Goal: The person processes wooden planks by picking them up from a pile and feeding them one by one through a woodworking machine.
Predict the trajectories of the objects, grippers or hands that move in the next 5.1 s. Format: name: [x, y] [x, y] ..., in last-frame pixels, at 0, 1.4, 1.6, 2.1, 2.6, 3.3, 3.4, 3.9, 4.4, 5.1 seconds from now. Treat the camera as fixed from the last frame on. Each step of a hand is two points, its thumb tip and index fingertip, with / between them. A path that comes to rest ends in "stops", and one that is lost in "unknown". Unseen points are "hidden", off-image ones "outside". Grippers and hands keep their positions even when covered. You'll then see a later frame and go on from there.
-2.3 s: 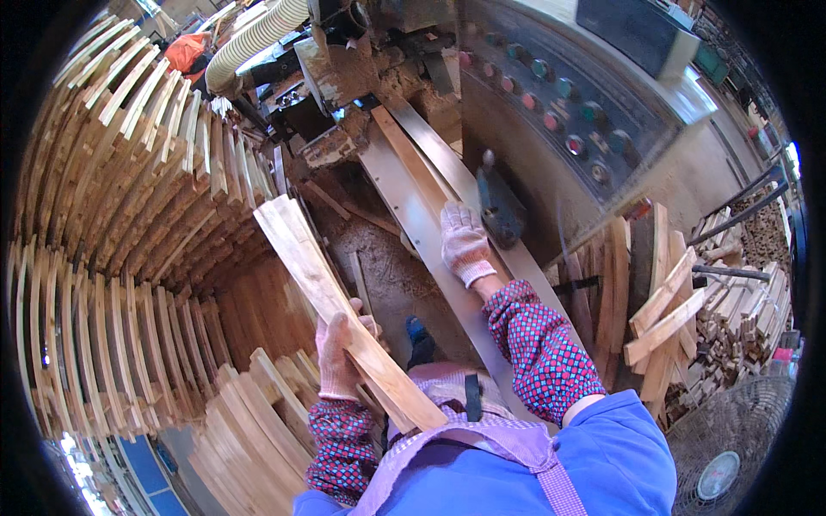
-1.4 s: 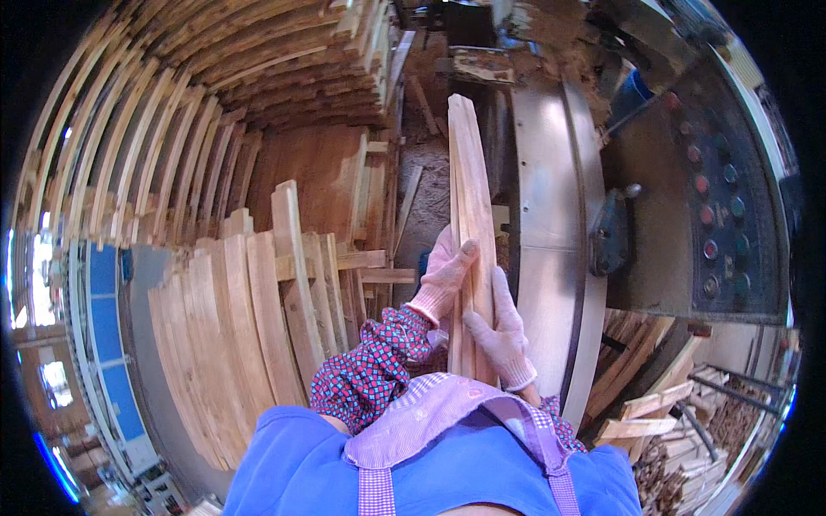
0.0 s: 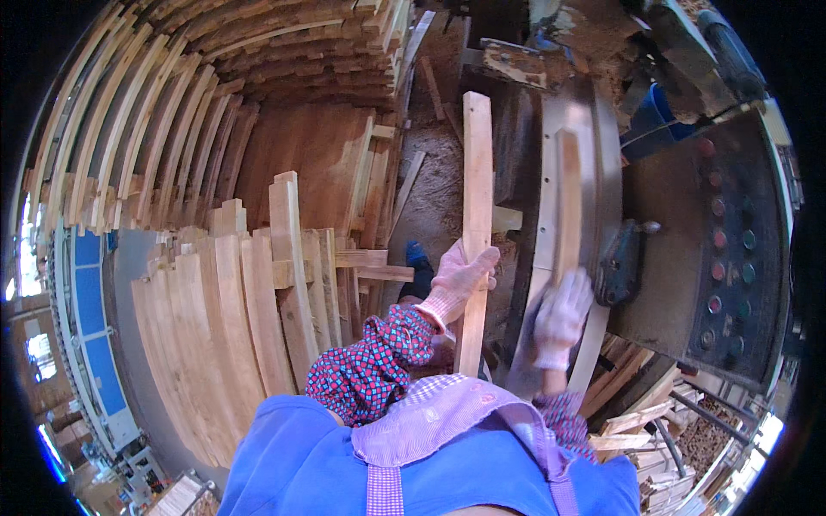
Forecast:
wooden plank: [475, 235] [602, 96] [593, 103] hidden hidden hidden hidden hidden hidden hidden
wooden plank: [476, 232] [462, 193] [451, 187] [592, 233] [593, 91] hidden hidden hidden hidden hidden
wooden plank: [296, 258] [296, 258] [296, 258] [296, 258] [311, 262] [415, 215] [468, 197] [585, 245] [604, 119] hidden
wooden plank: hidden hidden hidden [298, 254] [297, 263] [389, 217] [434, 195] [512, 215] [487, 178] [597, 173]
left hand: [497, 249]/[488, 246] [478, 217]/[472, 218] [474, 211]/[468, 209] [334, 335]/[301, 306] [317, 353]/[299, 328] [423, 272]/[412, 233] [474, 237]/[461, 207] [528, 256]/[518, 237] [510, 210]/[492, 186] [275, 342]/[285, 324]
right hand: [554, 293]/[574, 273] [591, 116]/[591, 100] [501, 243]/[514, 200] [562, 302]/[579, 283] [590, 113]/[592, 100] [479, 307]/[493, 276] [464, 325]/[505, 270] [532, 338]/[559, 321] [563, 173]/[574, 150] [583, 233]/[601, 216]

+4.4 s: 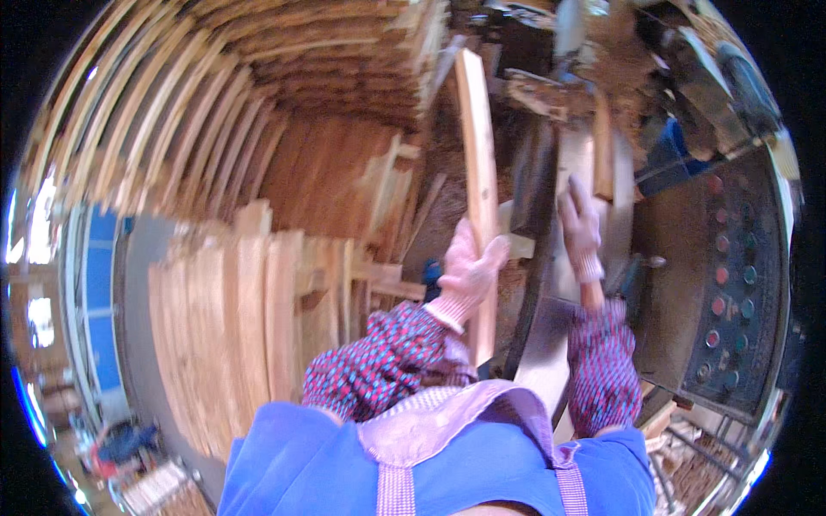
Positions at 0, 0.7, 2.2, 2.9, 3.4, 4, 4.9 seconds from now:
wooden plank: [483, 206] [597, 200] hidden hidden hidden hidden hidden
wooden plank: hidden [283, 338] [610, 146] hidden hidden hidden hidden
wooden plank: hidden [275, 347] [451, 233] [587, 237] [597, 156] hidden hidden
wooden plank: hidden [245, 349] [245, 349] [248, 372] [292, 385] [604, 281] [636, 145]
wooden plank: hidden hidden hidden [247, 382] [281, 413] [481, 282] [556, 351]
left hand: [503, 240]/[487, 215] [271, 357]/[282, 342] [481, 272]/[474, 260] [240, 374]/[249, 356] [360, 370]/[349, 338] [462, 280]/[466, 270] [318, 352]/[309, 329]
right hand: [561, 201]/[572, 178] [581, 261]/[600, 244] [602, 174]/[610, 161] [570, 311]/[585, 290] [529, 201]/[521, 167] [536, 367]/[563, 352] [503, 413]/[534, 390]

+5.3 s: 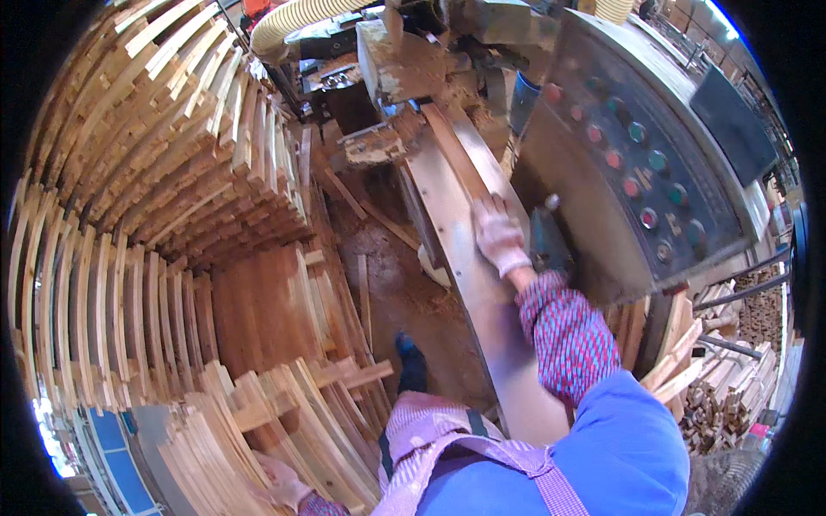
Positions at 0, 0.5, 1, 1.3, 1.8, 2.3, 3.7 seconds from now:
wooden plank: [461, 161] [448, 129] hidden hidden hidden hidden hidden
wooden plank: [239, 458] [305, 447] [487, 236] [453, 135] [438, 114] hidden hidden
wooden plank: [245, 462] [304, 430] [395, 322] [353, 320] [434, 294] [453, 137] hidden
wooden plank: hidden hidden hidden hidden hidden [254, 434] [433, 129]
wooden plank: hidden hidden hidden hidden hidden [266, 447] [330, 321]
left hand: [245, 483]/[245, 465] [353, 426]/[338, 384] [398, 330]/[411, 323] [364, 336]/[378, 325] [292, 417]/[289, 408] [259, 460]/[258, 447] [353, 327]/[352, 317]
right hand: [482, 219]/[479, 200] [445, 409]/[404, 351] [505, 323]/[518, 294] [467, 178]/[468, 160] [477, 405]/[491, 368] [468, 174]/[469, 156] [429, 287]/[397, 283]

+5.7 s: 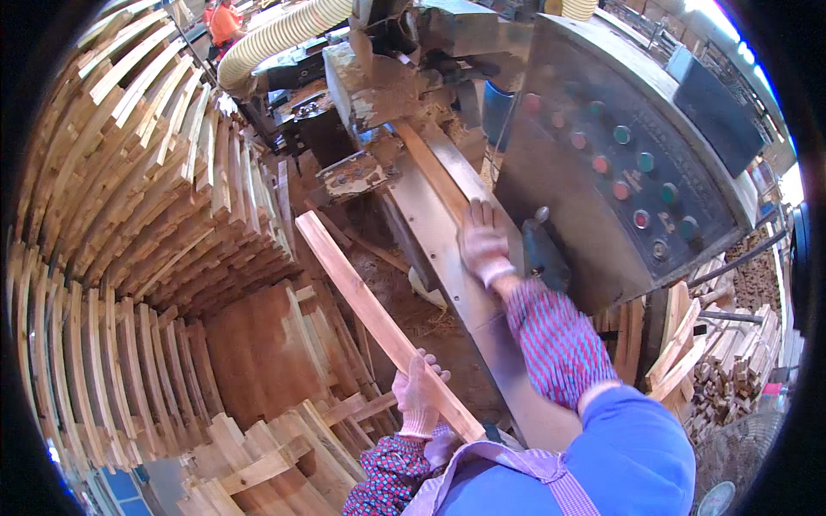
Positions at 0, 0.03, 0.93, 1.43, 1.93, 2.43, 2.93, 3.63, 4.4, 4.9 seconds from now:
wooden plank: [381, 328] [384, 328] [436, 201] [412, 178] hidden hidden hidden hidden hidden hidden
wooden plank: hidden hidden outside outside [468, 281] [396, 186] [396, 186] hidden hidden hidden
wooden plank: hidden hidden outside [314, 466] [400, 354] [324, 378] [473, 300] [414, 157] hidden hidden
wooden plank: hidden hidden hidden hidden hidden hidden outside [297, 503] [440, 184] [404, 158]
wooden plank: hidden hidden hidden hidden hidden hidden hidden [302, 506] [369, 352] [310, 406]
left hand: [415, 357]/[420, 352] [412, 358]/[416, 352] outside [359, 430]/[355, 417] [420, 361]/[424, 359] [360, 380]/[361, 371] [242, 509]/[238, 493] [305, 486]/[296, 463] [391, 367]/[401, 361] [336, 401]/[342, 388]
right hand: [466, 230]/[475, 206] [463, 223]/[472, 199] [483, 253]/[482, 230] [412, 375]/[380, 355] [492, 343]/[497, 313] [413, 301]/[405, 268] [505, 376]/[509, 347] [403, 296]/[387, 271] [470, 247]/[481, 222] [401, 419]/[381, 370]

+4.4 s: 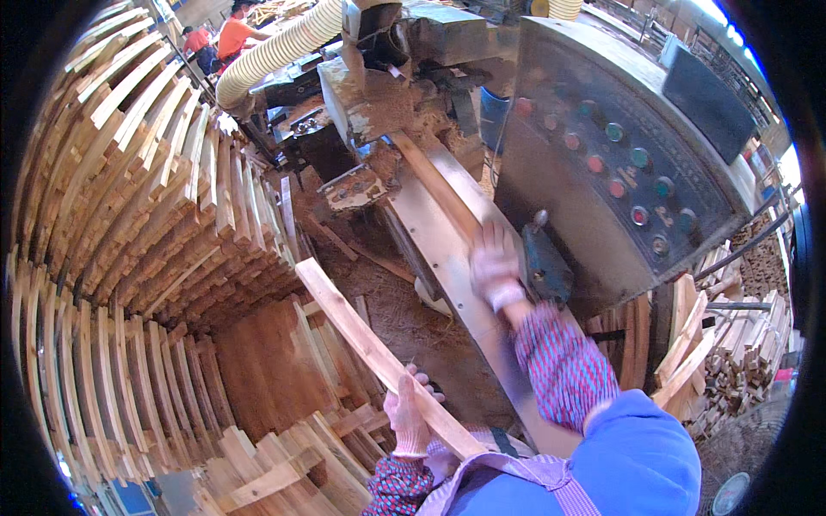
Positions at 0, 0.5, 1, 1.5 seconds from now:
wooden plank: [441, 193] [405, 171] hidden hidden
wooden plank: [381, 361] [325, 417] [463, 248] [416, 174]
wooden plank: hidden outside outside [326, 508]
left hand: [403, 375]/[413, 369] [350, 411]/[356, 399] outside outside/[277, 495]
right hand: [475, 254]/[483, 228] [415, 426]/[394, 379] [494, 319]/[496, 292] [406, 228]/[395, 213]

